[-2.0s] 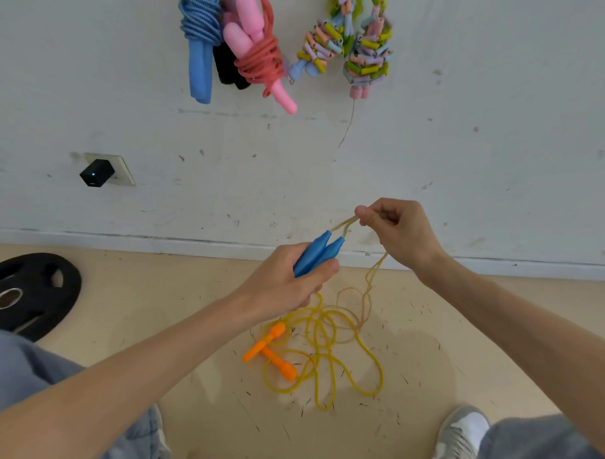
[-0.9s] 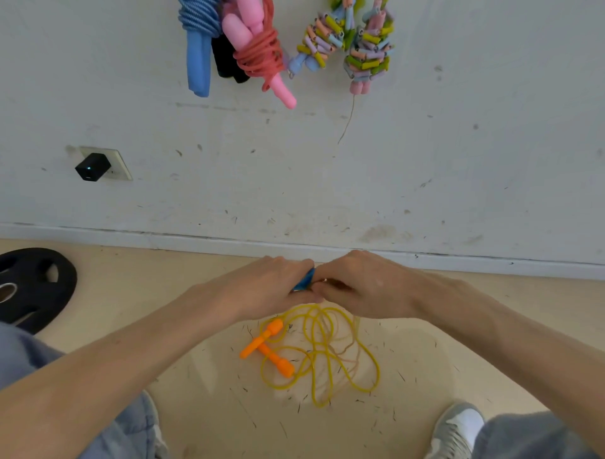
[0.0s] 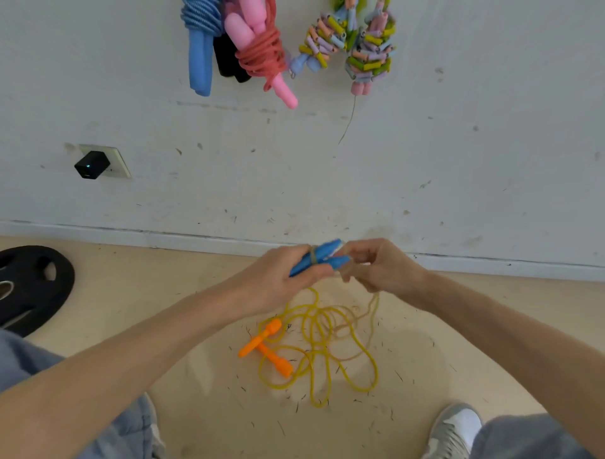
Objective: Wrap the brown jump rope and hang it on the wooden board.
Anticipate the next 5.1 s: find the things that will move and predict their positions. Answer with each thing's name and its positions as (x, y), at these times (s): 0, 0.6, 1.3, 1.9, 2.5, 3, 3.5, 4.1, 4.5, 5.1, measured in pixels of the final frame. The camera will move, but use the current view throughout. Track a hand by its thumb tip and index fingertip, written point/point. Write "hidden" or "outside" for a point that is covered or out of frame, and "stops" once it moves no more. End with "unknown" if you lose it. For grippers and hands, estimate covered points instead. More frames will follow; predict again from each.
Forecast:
brown jump rope with blue handles: (317, 257) (303, 274) (301, 255) (286, 240) (323, 243) (272, 217) (334, 291) (288, 226) (308, 264) (310, 236)
left hand: (330, 267)/(317, 273) (298, 286)/(295, 273) (307, 266)/(293, 285) (286, 252)/(281, 265) (321, 255)/(318, 263) (267, 227)/(251, 241) (325, 295)/(317, 285) (284, 238)/(265, 247) (298, 271)/(283, 271) (306, 252)/(309, 265)
right hand: (336, 261)/(331, 264) (324, 255)/(321, 262) (322, 273)/(309, 279) (327, 283)/(328, 295) (325, 257)/(325, 280) (326, 260)/(338, 277) (333, 237)/(336, 242) (333, 252)/(338, 269) (326, 240)/(322, 243) (317, 274)/(304, 283)

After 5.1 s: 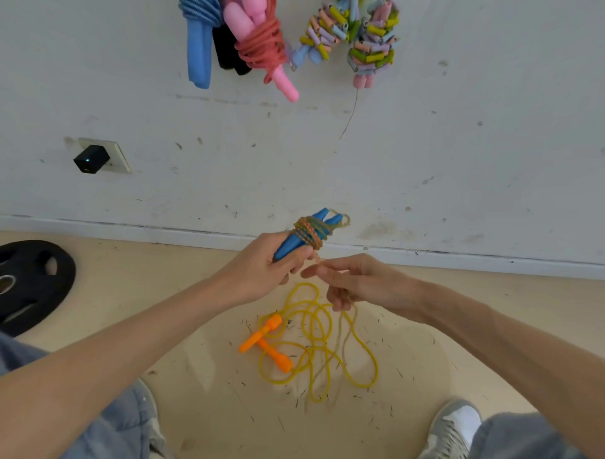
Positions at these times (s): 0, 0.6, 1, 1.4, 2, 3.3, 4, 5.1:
brown jump rope with blue handles: (310, 232) (303, 269) (321, 264) (282, 246) (333, 294) (307, 254) (289, 256) (281, 243)
left hand: (306, 248)/(309, 261) (285, 273)/(288, 264) (318, 276)/(318, 273) (277, 255)/(263, 258) (322, 303)/(317, 292) (317, 259)/(305, 245) (304, 234)/(307, 248) (306, 237)/(309, 238)
right hand: (317, 270)/(304, 279) (314, 265)/(316, 273) (333, 269)/(329, 279) (320, 271)/(322, 280) (331, 257)/(335, 270) (330, 260)/(325, 266) (328, 224)/(319, 226) (327, 218)/(317, 201)

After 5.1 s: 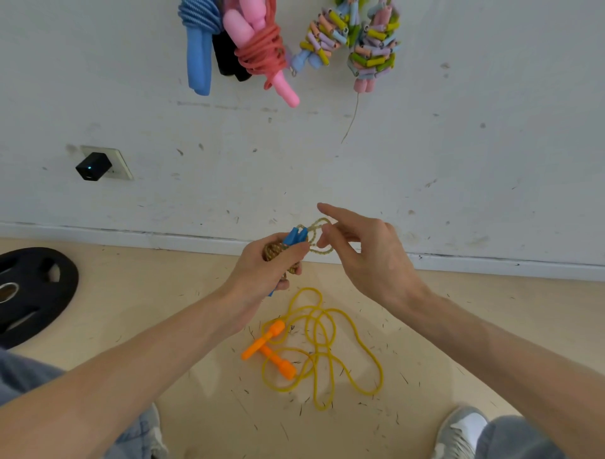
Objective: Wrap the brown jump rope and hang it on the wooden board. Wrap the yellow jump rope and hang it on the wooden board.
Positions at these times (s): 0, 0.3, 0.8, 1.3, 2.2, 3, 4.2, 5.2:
brown jump rope with blue handles: (283, 250) (281, 260) (284, 262) (289, 254) (293, 279) (297, 270) outside hidden
left hand: (308, 244)/(311, 245) (300, 253)/(302, 250) (314, 252)/(312, 246) (317, 258)/(308, 251) (303, 295)/(301, 274) (318, 289)/(321, 278) outside (263, 300)/(257, 299)
right hand: (329, 225)/(319, 207) (329, 226)/(318, 222) (323, 236)/(318, 228) (316, 245)/(313, 242) (308, 288)/(310, 283) (339, 200)/(339, 216) outside (342, 276)/(337, 272)

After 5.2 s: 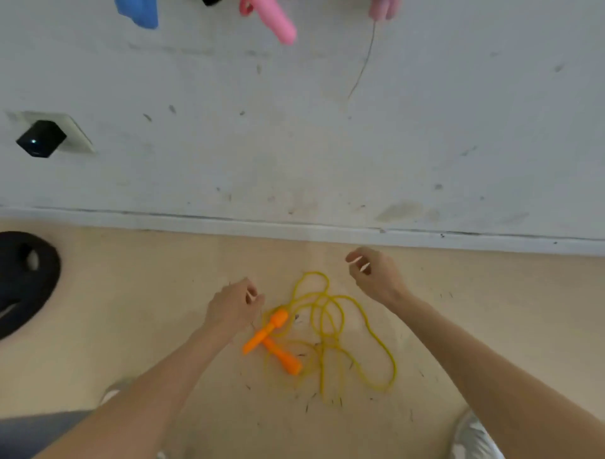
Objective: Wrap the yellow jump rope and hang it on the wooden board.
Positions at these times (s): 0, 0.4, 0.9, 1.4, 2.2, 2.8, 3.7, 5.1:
yellow jump rope with orange handles: (314, 336) (300, 330) (269, 289) (241, 240) (319, 280) (324, 215) (342, 259) (268, 219)
left hand: (262, 294)/(254, 292) (257, 328)/(255, 327) (260, 308)/(245, 305) (237, 267)/(239, 280) (282, 344)/(292, 280) (328, 222)/(312, 261) (362, 326)/(356, 271) (240, 229)/(233, 220)
right hand: (354, 267)/(348, 262) (284, 367)/(290, 352) (265, 305)/(254, 297) (351, 261)/(339, 196) (293, 327)/(313, 335) (351, 255)/(344, 274) (345, 265)/(359, 276) (282, 338)/(301, 321)

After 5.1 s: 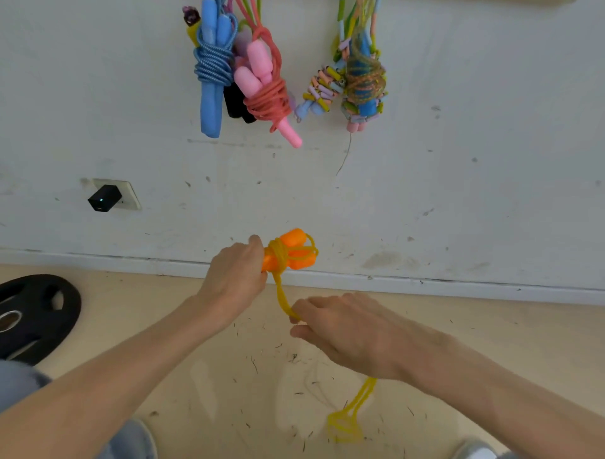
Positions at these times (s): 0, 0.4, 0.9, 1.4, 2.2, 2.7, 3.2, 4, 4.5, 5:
yellow jump rope with orange handles: (282, 254) (331, 292) (257, 241) (319, 298) (302, 300) (277, 251) (324, 334) (309, 297) (315, 293) (296, 269)
left hand: (257, 265)/(254, 257) (325, 306)/(320, 289) (232, 249)/(231, 235) (308, 304)/(317, 285) (279, 290)/(294, 272) (272, 274)/(272, 261) (299, 336)/(311, 302) (325, 312)/(298, 297) (349, 320)/(324, 298) (324, 259)/(305, 275)
right hand: (292, 326)/(304, 320) (337, 282)/(332, 278) (308, 297)/(308, 298) (330, 276)/(328, 282) (317, 277)/(321, 277) (317, 296)/(304, 307) (309, 312)/(313, 305) (341, 285)/(356, 279) (344, 239)/(343, 215) (333, 253)/(326, 244)

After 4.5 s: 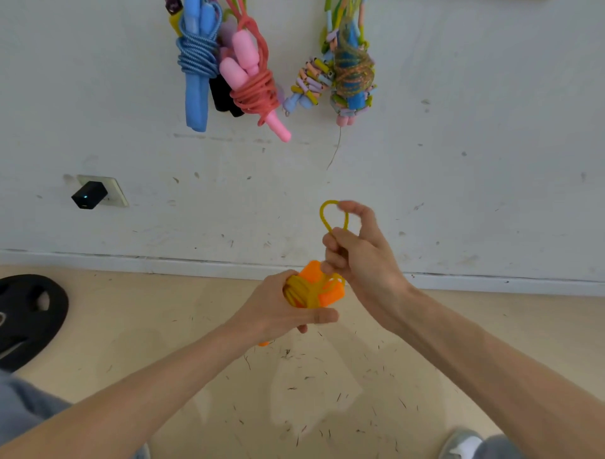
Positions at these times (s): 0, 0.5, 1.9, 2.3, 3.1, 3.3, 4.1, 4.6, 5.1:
yellow jump rope with orange handles: (305, 289) (286, 265) (285, 265) (284, 278) (316, 320) (298, 320) (312, 348) (281, 352) (294, 292)
left hand: (339, 315)/(315, 293) (313, 254)/(295, 271) (306, 272)/(288, 254) (300, 294)/(297, 265) (333, 341)/(326, 313) (318, 338)/(304, 321) (342, 313)/(339, 305) (338, 305)/(329, 321) (288, 232)/(307, 247)
right hand: (334, 233)/(333, 209) (322, 248)/(316, 239) (312, 253)/(311, 259) (311, 266)/(305, 263) (378, 235)/(382, 227) (346, 217)/(344, 229) (317, 221)/(308, 234) (348, 199)/(341, 225) (279, 317)/(285, 260)

